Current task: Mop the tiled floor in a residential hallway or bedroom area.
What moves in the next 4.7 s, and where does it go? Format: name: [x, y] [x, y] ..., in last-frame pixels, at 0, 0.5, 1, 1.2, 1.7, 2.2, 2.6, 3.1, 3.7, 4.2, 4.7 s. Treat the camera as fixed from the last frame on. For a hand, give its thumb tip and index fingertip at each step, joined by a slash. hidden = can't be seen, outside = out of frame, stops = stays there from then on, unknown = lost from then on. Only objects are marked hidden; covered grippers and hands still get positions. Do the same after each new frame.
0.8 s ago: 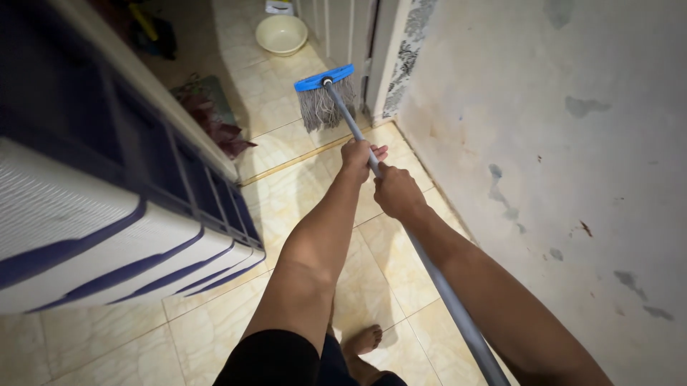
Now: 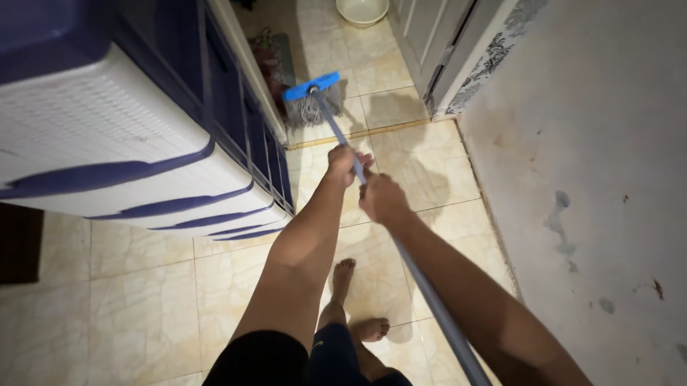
mop with blue head and gray handle: [346, 147] [342, 211] [329, 216] [320, 215] [321, 237] [350, 212] [363, 234] [349, 260] [283, 306] [283, 295] [278, 273]
left hand: [351, 150]/[354, 148] [352, 218]/[353, 218] [340, 229]/[339, 225] [325, 226]/[323, 219] [331, 260]/[322, 247] [354, 225]/[351, 216] [366, 249]/[366, 234] [351, 267]/[352, 263] [274, 333]/[278, 305] [275, 324]/[274, 302] [247, 305]/[249, 311]
right hand: [363, 189]/[365, 177] [358, 250]/[363, 238] [340, 254]/[341, 240] [322, 250]/[324, 237] [320, 289]/[327, 264] [344, 242]/[351, 243] [348, 272]/[361, 258] [322, 305]/[341, 287] [289, 321]/[293, 312] [279, 304]/[286, 294] [261, 299]/[277, 289]

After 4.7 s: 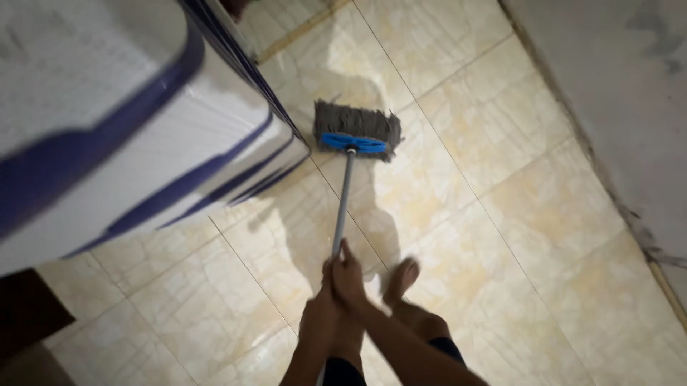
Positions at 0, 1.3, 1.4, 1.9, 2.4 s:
mop with blue head and gray handle: [340, 223] [408, 123] [394, 168] [445, 76] [409, 158]
left hand: [334, 277]/[334, 280] [400, 183]/[393, 159] [359, 231]/[357, 224] [456, 98]/[448, 86] [414, 191]/[405, 182]
right hand: [334, 258]/[343, 239] [398, 152]/[406, 142] [390, 188]/[398, 177] [432, 95]/[437, 93] [396, 169]/[407, 161]

